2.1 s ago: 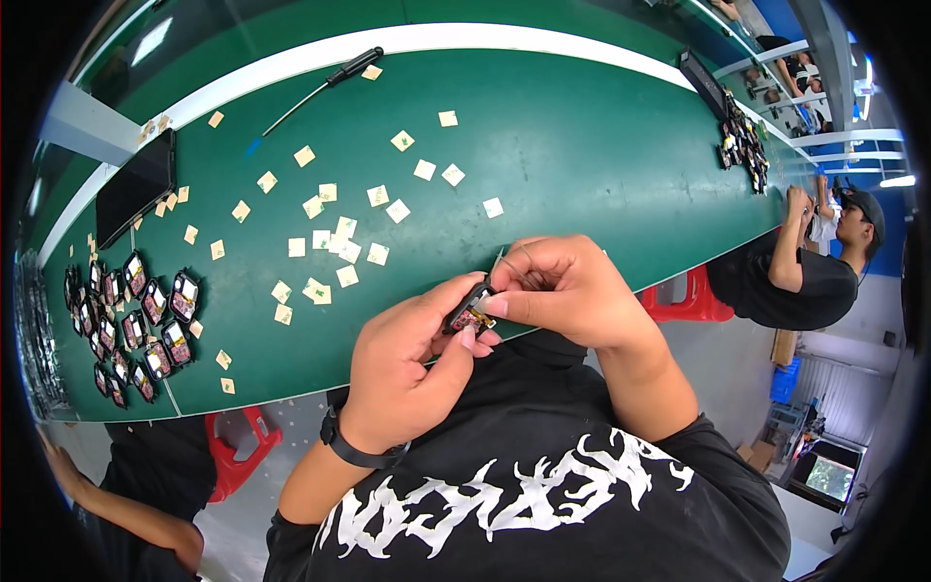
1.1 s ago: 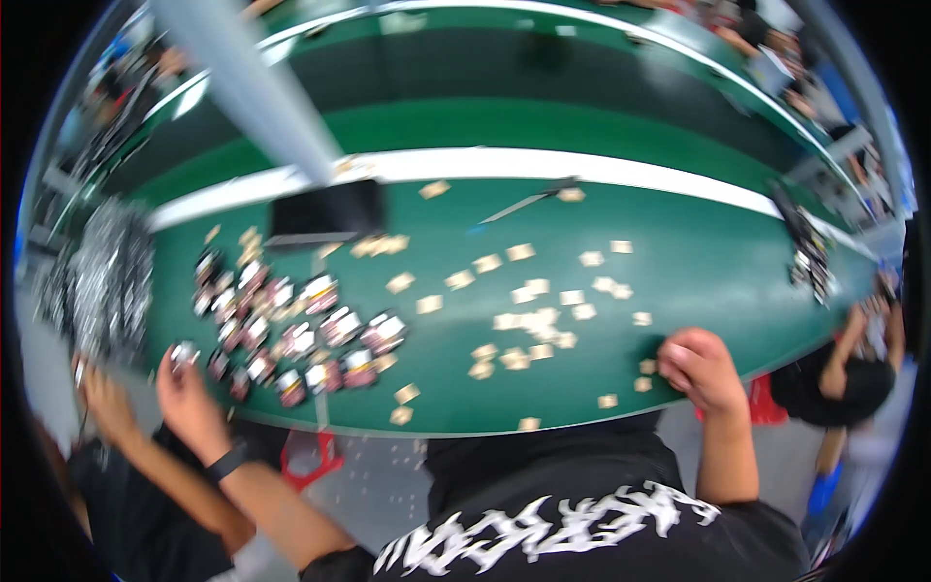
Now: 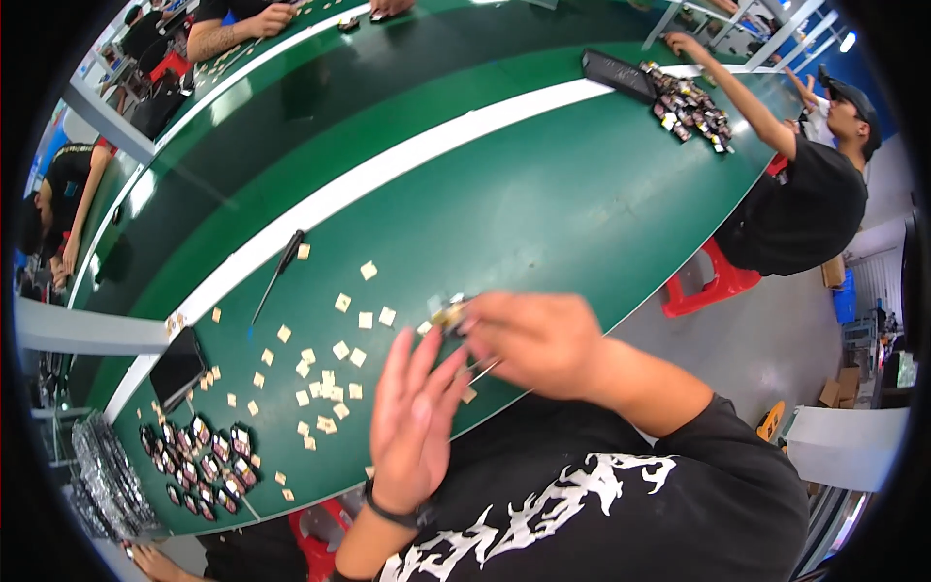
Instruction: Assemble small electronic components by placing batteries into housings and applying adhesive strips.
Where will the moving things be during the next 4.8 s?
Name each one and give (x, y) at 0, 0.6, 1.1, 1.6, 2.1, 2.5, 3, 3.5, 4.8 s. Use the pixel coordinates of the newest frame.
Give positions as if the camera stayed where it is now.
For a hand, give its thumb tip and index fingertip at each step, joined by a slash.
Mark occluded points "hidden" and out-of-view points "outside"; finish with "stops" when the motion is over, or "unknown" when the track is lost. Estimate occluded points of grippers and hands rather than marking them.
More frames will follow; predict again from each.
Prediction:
metal tweezers: (484, 370) (462, 361) (432, 361) (482, 366) (462, 367) (465, 368) (464, 336) (443, 339) hidden
black housing with circuit board and battery: (452, 316) (412, 367) (416, 361) (421, 372) (418, 368) (424, 371) (424, 371) (425, 380) (427, 370)
tan square adhesive backing: hidden (419, 358) (441, 362) (464, 366) (451, 378) (442, 377) hidden hidden (462, 369)
left hand: (414, 399)/(400, 332) (423, 375)/(409, 348) (422, 373)/(408, 333) (418, 383)/(418, 337) (418, 379)/(419, 336) (424, 383)/(425, 341) (425, 390)/(424, 344) (414, 378)/(419, 341) (423, 390)/(418, 338)
right hand: (488, 334)/(485, 320) (467, 374)/(484, 359) (466, 372)/(463, 362) (468, 376)/(457, 361) (456, 376)/(438, 366) (448, 376)/(436, 369) (431, 372)/(445, 362) (431, 377)/(434, 366) (463, 335)/(455, 328)

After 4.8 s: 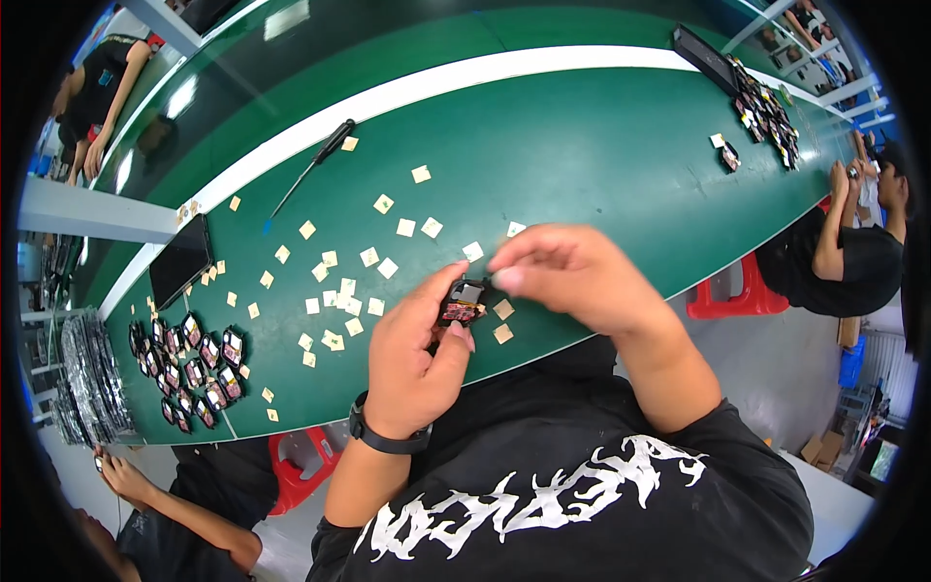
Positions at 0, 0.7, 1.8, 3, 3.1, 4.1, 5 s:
metal tweezers: hidden (744, 161) (492, 345) (518, 324) (529, 324) (523, 325) (506, 288)
black housing with circuit board and battery: (463, 303) (201, 370) hidden hidden hidden hidden hidden
black housing with circuit board and battery: (727, 156) hidden (425, 338) (426, 338) (428, 338) (430, 336) (422, 334)
tan square adhesive backing: hidden hidden (466, 309) (492, 337) (492, 338) (500, 335) (490, 338)
left hand: (452, 324)/(460, 264) (204, 376)/(194, 369) (442, 346)/(461, 286) (462, 341)/(405, 260) (463, 342)/(406, 261) (464, 332)/(469, 297) (453, 340)/(456, 289)
right hand: (514, 270)/(505, 261) (730, 153)/(738, 147) (472, 365)/(488, 309) (505, 347)/(506, 324) (507, 353)/(506, 328) (498, 330)/(500, 322) (469, 312)/(481, 307)

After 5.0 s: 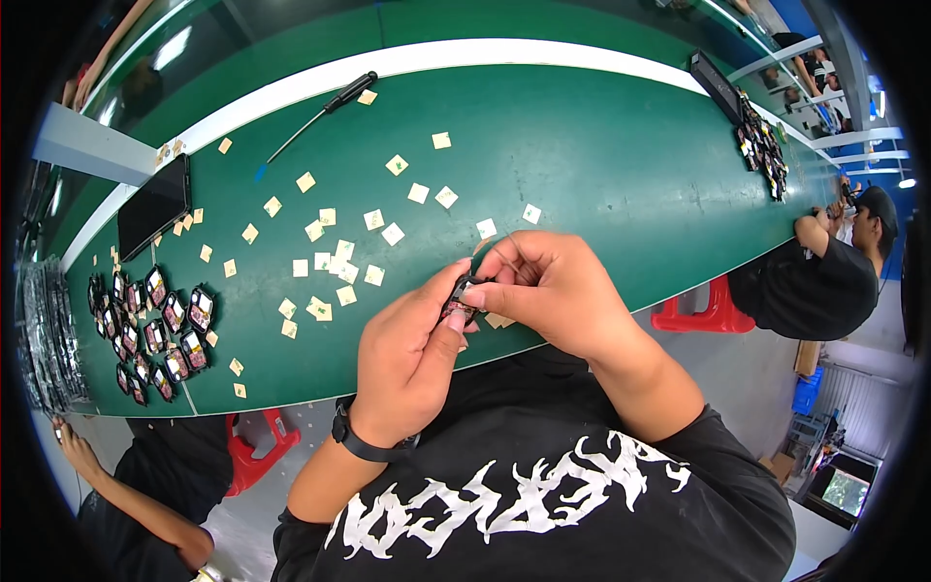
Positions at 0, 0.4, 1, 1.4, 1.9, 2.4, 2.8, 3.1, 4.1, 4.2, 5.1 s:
metal tweezers: (515, 268) (514, 253) (517, 258) (524, 271) hidden hidden hidden (646, 222) (481, 299) (478, 299) (484, 312)
black housing with circuit board and battery: (461, 298) (456, 296) (463, 303) (473, 300) (120, 389) hidden hidden hidden hidden hidden hidden
black housing with circuit board and battery: hidden hidden hidden hidden hidden (729, 143) (731, 149) (635, 175) (439, 289) stops
tan square adhesive backing: hidden hidden hidden hidden hidden hidden hidden hidden (448, 291) (449, 291) (464, 319)
left hand: (455, 317)/(463, 264) (463, 310)/(462, 264) (450, 326)/(465, 266) (458, 327)/(459, 273) (120, 392)/(116, 390) (108, 358)/(110, 359) (97, 351)/(91, 351) (337, 347)/(330, 300) (450, 301)/(442, 263) (449, 301)/(442, 265) (434, 300)/(445, 259)
right hand: (474, 289)/(486, 285) (471, 289)/(483, 290) (478, 288)/(486, 290) (487, 298)/(494, 291) (735, 173)/(759, 169) (728, 164)/(738, 155) (728, 166)/(730, 164) (665, 214)/(658, 196) (506, 314)/(516, 307) (509, 315)/(513, 307) (497, 311)/(483, 284)

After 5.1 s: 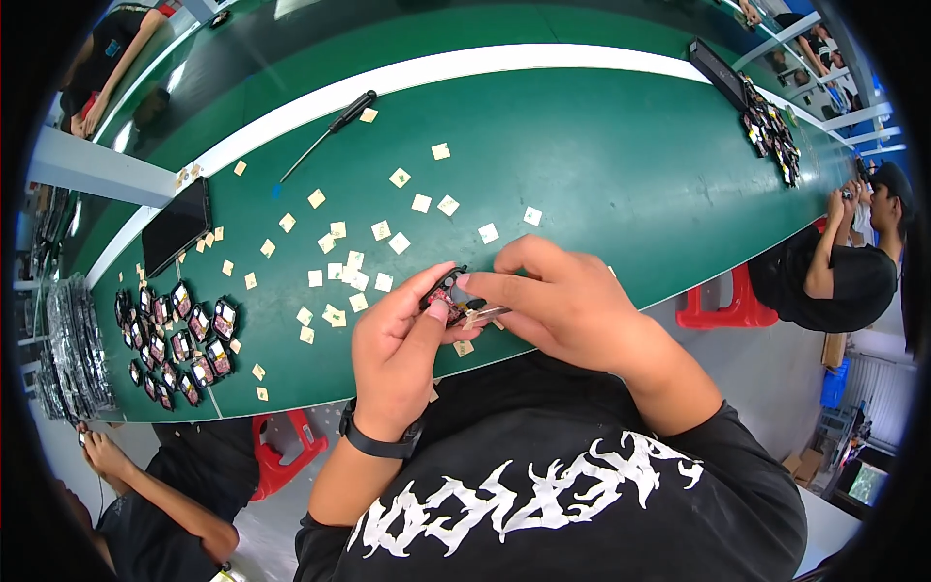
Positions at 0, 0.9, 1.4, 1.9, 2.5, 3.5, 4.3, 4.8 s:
metal tweezers: (490, 313) (516, 305) (522, 298) (507, 256) hidden hidden hidden hidden
black housing with circuit board and battery: (449, 297) (456, 298) (461, 296) (460, 301) (458, 299) (470, 369) (140, 372) (144, 356)
tan square adhesive backing: (471, 320) (482, 298) (478, 268) (474, 241) (469, 255) hidden hidden hidden
left hand: (442, 303)/(453, 264) (457, 304)/(456, 275) (459, 311)/(461, 276) (455, 316)/(462, 274) (464, 309)/(465, 272) (439, 395)/(462, 332) (142, 377)/(141, 374) (143, 356)/(137, 359)
right hand: (504, 312)/(487, 286) (493, 321)/(496, 309) (483, 303)/(481, 297) (468, 298)/(491, 294) (472, 284)/(477, 294) (501, 368)/(492, 357) (757, 151)/(768, 138) (764, 154)/(767, 143)

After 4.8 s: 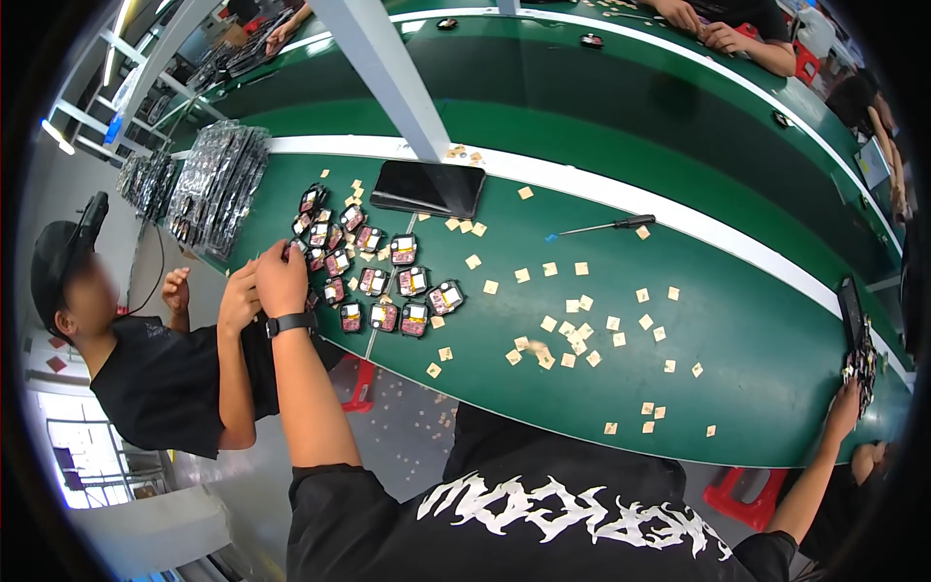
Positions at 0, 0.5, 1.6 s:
metal tweezers: hidden (751, 438) (643, 390)
black housing with circuit board and battery: hidden (770, 382) (612, 372)
left hand: (293, 248)/(282, 244) (455, 310)/(460, 290) (612, 386)/(616, 343)
right hand: (847, 387)/(854, 378) (764, 412)/(773, 403) (645, 402)/(655, 401)

